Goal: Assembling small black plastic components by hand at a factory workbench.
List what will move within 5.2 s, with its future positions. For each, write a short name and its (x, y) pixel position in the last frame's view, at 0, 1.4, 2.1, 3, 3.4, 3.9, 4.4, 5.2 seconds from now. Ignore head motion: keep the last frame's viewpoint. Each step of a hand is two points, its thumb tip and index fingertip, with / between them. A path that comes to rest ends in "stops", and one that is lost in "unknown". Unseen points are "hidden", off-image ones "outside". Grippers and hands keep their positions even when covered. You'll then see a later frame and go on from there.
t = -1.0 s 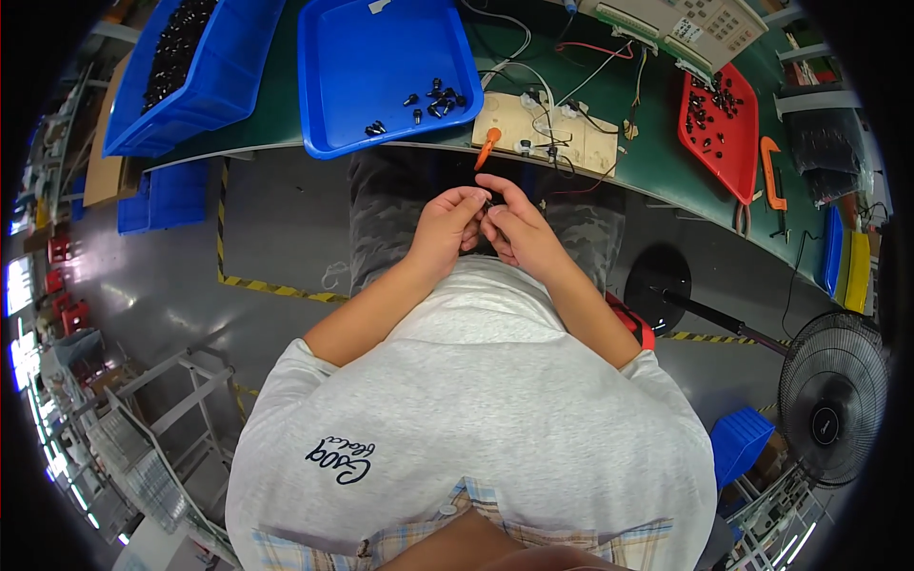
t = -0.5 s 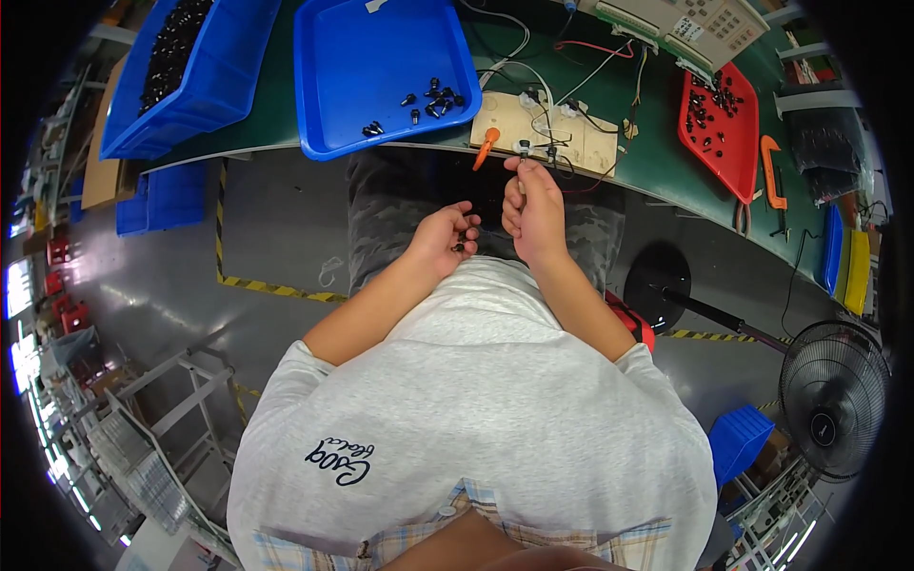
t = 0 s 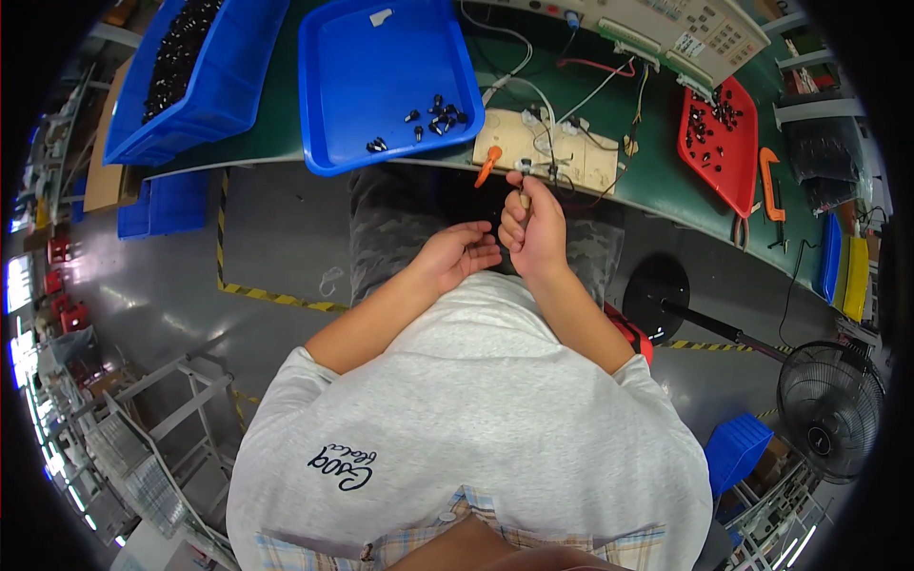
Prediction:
small black plastic component: hidden (486, 219) (494, 228) (527, 173) (524, 179) (524, 176) hidden hidden
small black plastic component: hidden hidden hidden hidden hidden hidden (454, 209) (484, 226)
left hand: (480, 234)/(488, 225) (473, 202)/(477, 223) (482, 214)/(495, 220) (461, 231)/(469, 209) (470, 229)/(480, 212) (451, 197)/(462, 211) (444, 196)/(460, 213) (473, 209)/(485, 223)
right hand: (530, 180)/(510, 180) (496, 223)/(481, 199) (504, 226)/(480, 204) (532, 182)/(514, 180) (532, 183)/(513, 183) (532, 181)/(513, 181) (517, 215)/(513, 200) (488, 231)/(474, 198)

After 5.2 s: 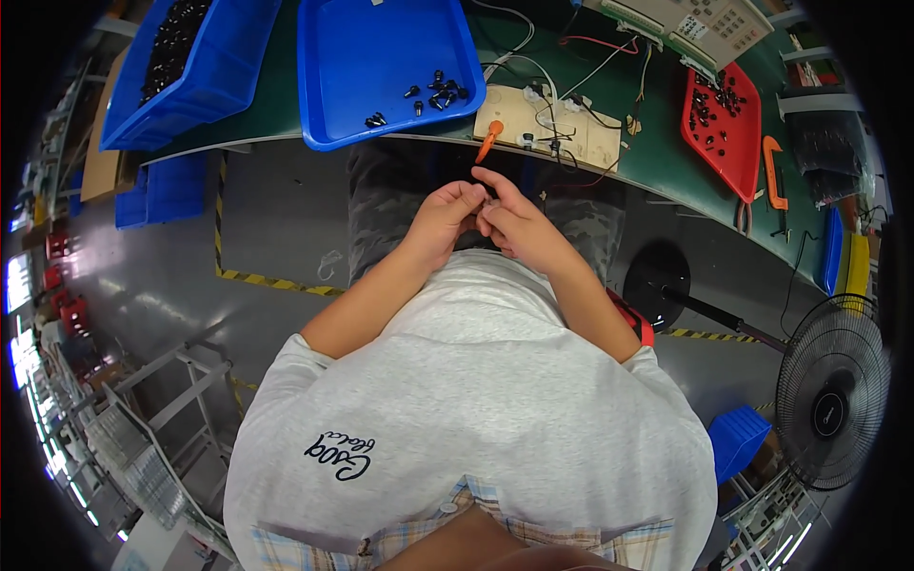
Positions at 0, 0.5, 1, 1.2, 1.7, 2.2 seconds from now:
small black plastic component: (486, 201) (525, 148) (527, 146) (525, 148) (520, 147) (497, 180)
left hand: (474, 184)/(487, 198) (469, 176)/(491, 181) (469, 168)/(478, 156) (471, 102)/(447, 56) (468, 101)/(448, 94) (384, 76)/(367, 81)
right hand: (490, 206)/(475, 173) (529, 157)/(511, 159) (535, 152)/(515, 154) (534, 153)/(515, 157) (520, 156)/(505, 164) (484, 177)/(493, 165)

